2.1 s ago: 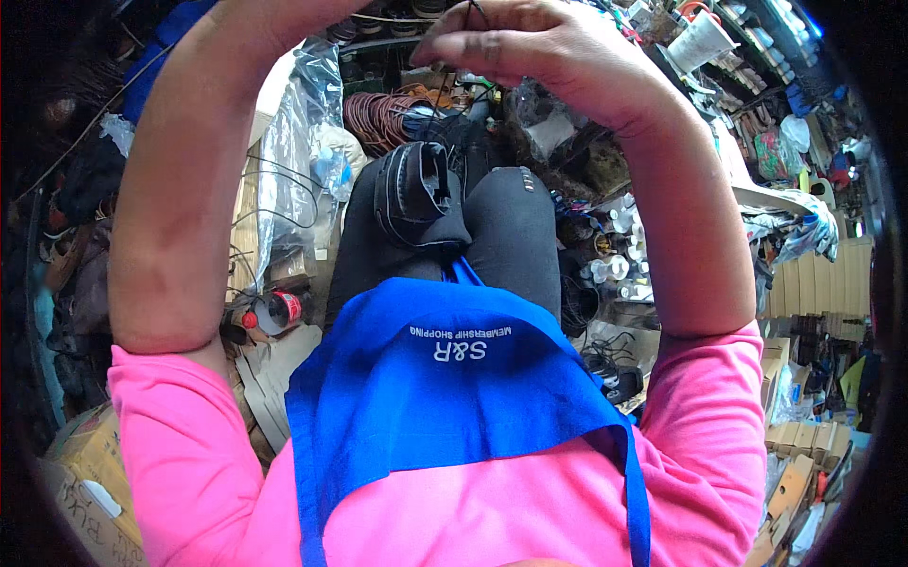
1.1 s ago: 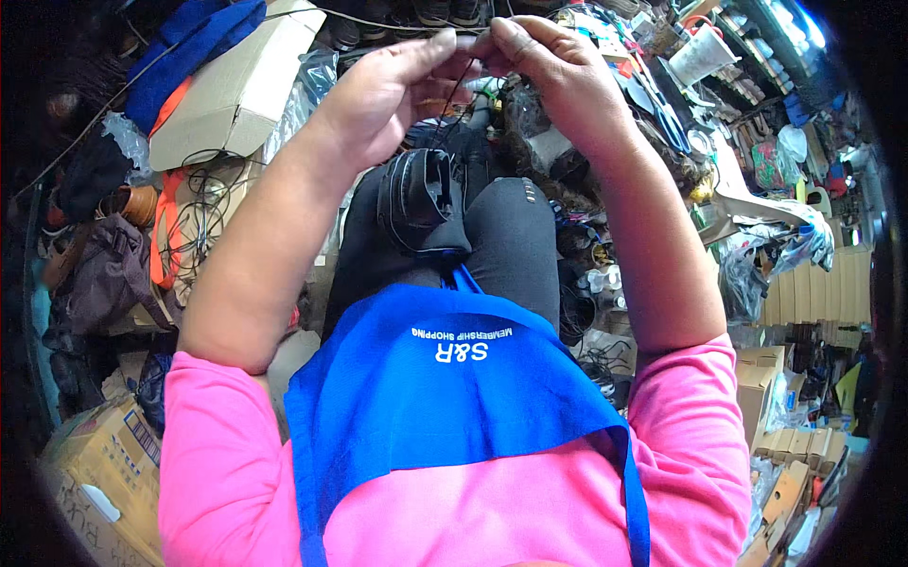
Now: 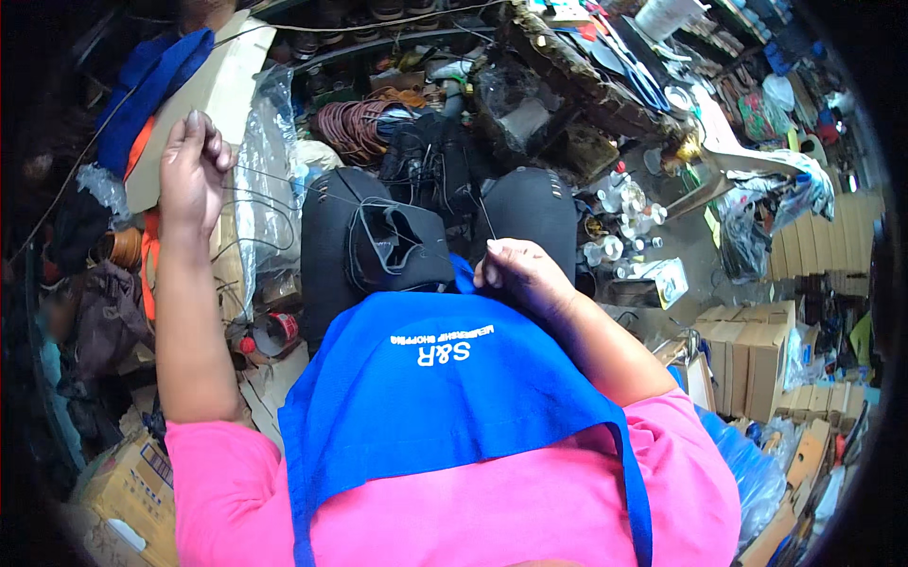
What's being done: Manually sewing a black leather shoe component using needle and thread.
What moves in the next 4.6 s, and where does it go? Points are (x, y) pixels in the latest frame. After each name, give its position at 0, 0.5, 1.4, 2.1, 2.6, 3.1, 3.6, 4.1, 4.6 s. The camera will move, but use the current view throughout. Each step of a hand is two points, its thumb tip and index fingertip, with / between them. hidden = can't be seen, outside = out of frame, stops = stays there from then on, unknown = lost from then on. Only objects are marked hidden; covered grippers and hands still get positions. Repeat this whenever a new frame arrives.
black leather shoe piece: (399, 248) (423, 235) (423, 235) (423, 235) (423, 235) (423, 235) (423, 235) (423, 235) (422, 226)
blue-handled scissors: (629, 68) (629, 70) (629, 71) (617, 158) (508, 193) (528, 188) (643, 68) (639, 65) (633, 61)
short black thread: (291, 181) (462, 238) hidden (445, 143) hidden hidden hidden hidden hidden
steel sewing needle: (487, 221) (614, 23) hidden (505, 17) hidden hidden hidden hidden hidden
steel sewing needle: (194, 108) hidden hidden (513, 21) hidden hidden hidden hidden hidden
left hand: (192, 113)/(205, 131) (599, 43)/(596, 57) (438, 209)/(446, 202) (497, 39)/(491, 63) (558, 68)/(545, 88) (548, 47)/(536, 60) (152, 244)/(145, 238) (141, 262)/(143, 249) (415, 224)/(420, 212)
right hand: (493, 242)/(494, 273) (624, 123)/(589, 114) (632, 89)/(644, 87) (624, 206)/(621, 174) (525, 241)/(525, 190) (538, 230)/(548, 194) (642, 102)/(633, 85) (633, 84)/(649, 93) (633, 64)/(649, 71)

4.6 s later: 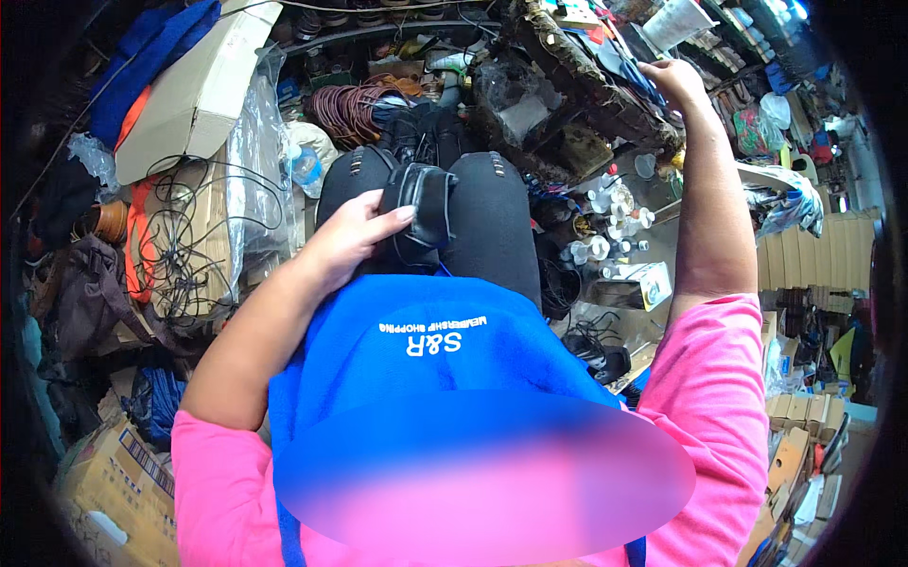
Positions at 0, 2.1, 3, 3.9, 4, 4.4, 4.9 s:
black leather shoe piece: (418, 213) (566, 375) hidden hidden hidden hidden hidden
left hand: (410, 210)/(414, 200) (446, 165)/(468, 150) (351, 168)/(348, 151) (279, 241)/(277, 229) (302, 238)/(299, 227) (400, 333)/(400, 326) (246, 281)/(241, 273)
right hand: (635, 68)/(649, 76) (564, 399)/(559, 395) (658, 292)/(654, 296) (465, 183)/(471, 181) (462, 187)/(465, 181) (467, 314)/(466, 312) (485, 281)/(495, 270)

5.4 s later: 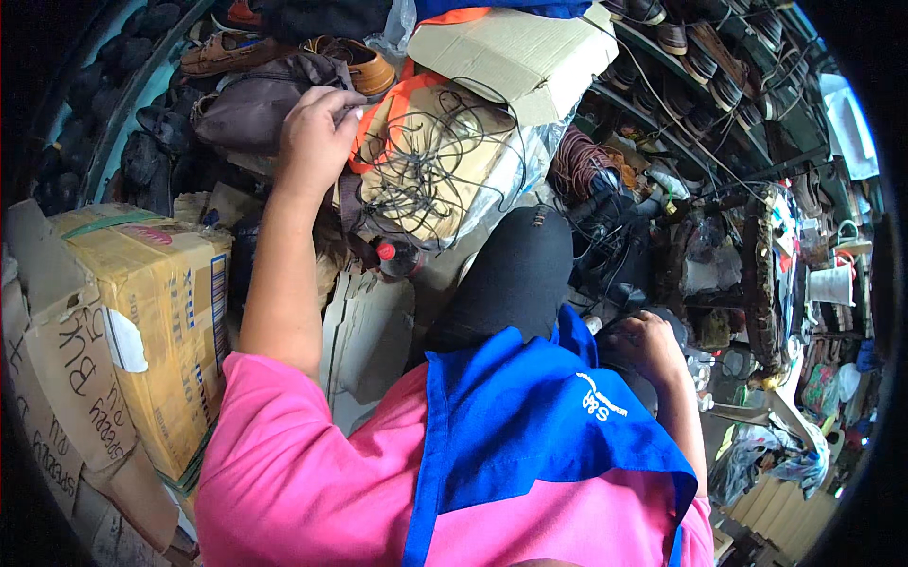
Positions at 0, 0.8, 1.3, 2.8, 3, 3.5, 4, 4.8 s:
long black thread: (433, 156) (433, 156) (430, 152) (425, 143) (425, 143) (418, 142) (423, 167) (427, 81)
steel sewing needle: hidden hidden hidden (600, 307) (598, 308) (596, 302) (592, 303) (413, 105)
left hand: (351, 109)/(352, 97) (454, 112)/(459, 106) (399, 120)/(399, 113) (372, 93)/(371, 86) (384, 113)/(377, 106) (375, 112)/(370, 107) (397, 188)/(391, 175) (411, 72)/(412, 69)
right hand: (616, 340)/(620, 332) (611, 308)/(616, 303) (615, 319)/(614, 311) (613, 312)/(614, 305) (615, 313)/(616, 302) (614, 311)/(614, 300) (612, 309)/(614, 302) (440, 88)/(437, 83)

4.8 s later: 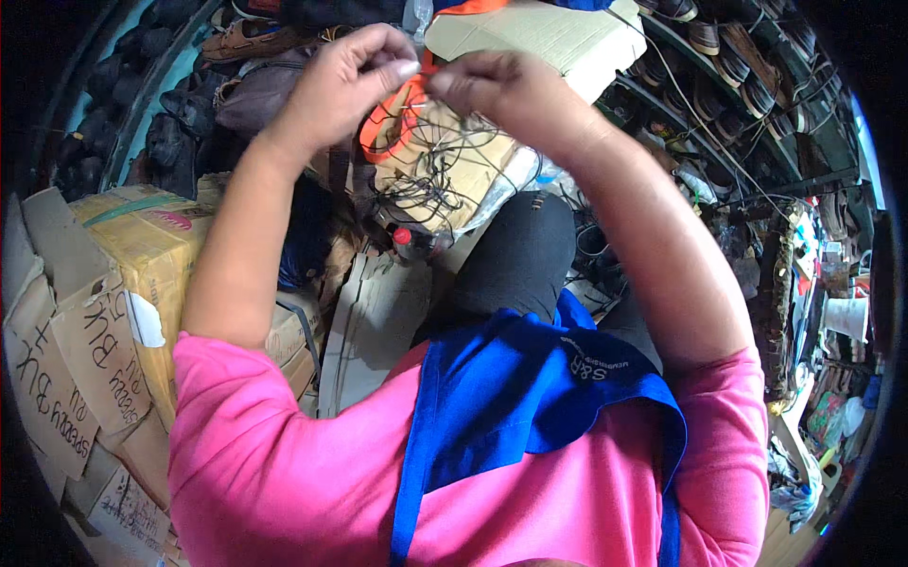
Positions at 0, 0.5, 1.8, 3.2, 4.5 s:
long black thread: (426, 82) (479, 18) (504, 134) (630, 184) (624, 236)
left hand: (411, 73)/(413, 69) (324, 32)/(330, 26) (264, 42)/(249, 30) (346, 112)/(340, 101) (412, 163)/(412, 157)
right hand: (438, 90)/(441, 81) (581, 37)/(576, 42) (721, 204)/(702, 200) (855, 301)/(845, 300) (818, 368)/(816, 356)

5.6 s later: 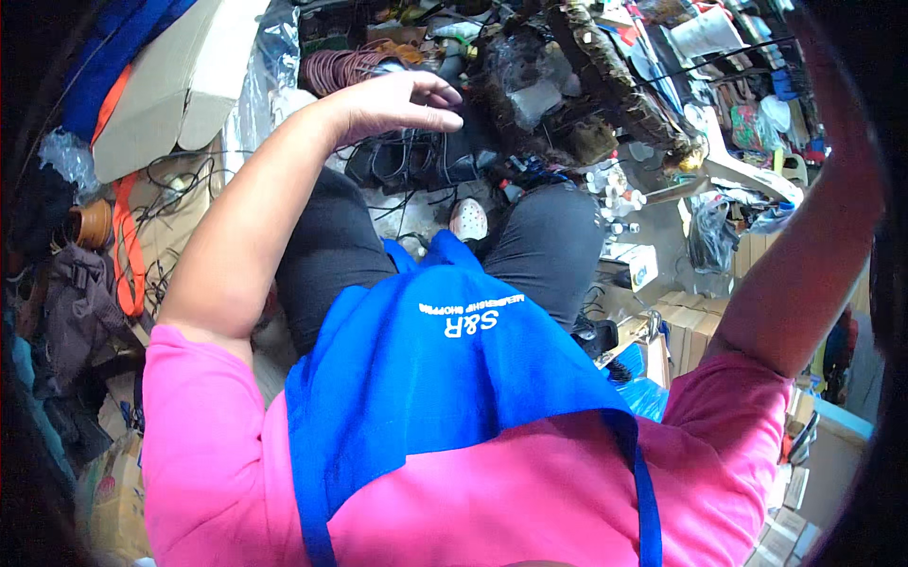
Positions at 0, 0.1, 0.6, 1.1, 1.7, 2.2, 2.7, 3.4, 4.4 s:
long black thread: (638, 79) (653, 78) (609, 72) (460, 195) (419, 138) (420, 158) (422, 168) (439, 131) (434, 78)
left hand: (452, 116)/(457, 103) (457, 84)/(479, 95) (459, 159)/(462, 156) (412, 166)/(432, 167) (413, 169)/(402, 119) (407, 159)/(414, 146) (371, 85)/(383, 60) (442, 99)/(443, 107) (393, 51)/(401, 52)

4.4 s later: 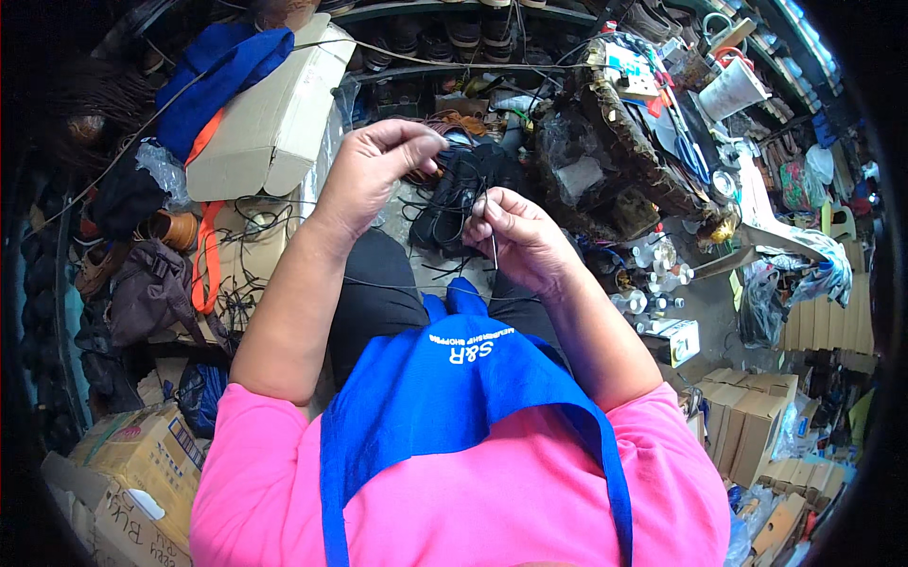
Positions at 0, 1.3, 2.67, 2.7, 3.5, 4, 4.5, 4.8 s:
long black thread: (465, 164) (463, 187) (455, 199) (451, 202) (447, 202) (456, 202) (459, 211) (455, 213)
steel sewing needle: (495, 251) hidden hidden hidden (470, 235) hidden hidden hidden
left hand: (431, 142)/(440, 141) (458, 182)/(451, 180) (445, 194)/(441, 192) (433, 184)/(430, 182) (436, 172)/(441, 173) (467, 221)/(474, 212) (452, 214)/(456, 203) (447, 218)/(452, 205)
right hand: (495, 207)/(482, 206) (466, 195)/(460, 184) (462, 206)/(469, 203) (461, 208)/(468, 204) (462, 203)/(461, 203) (461, 206)/(465, 198) (470, 204)/(468, 200) (465, 210)/(465, 205)

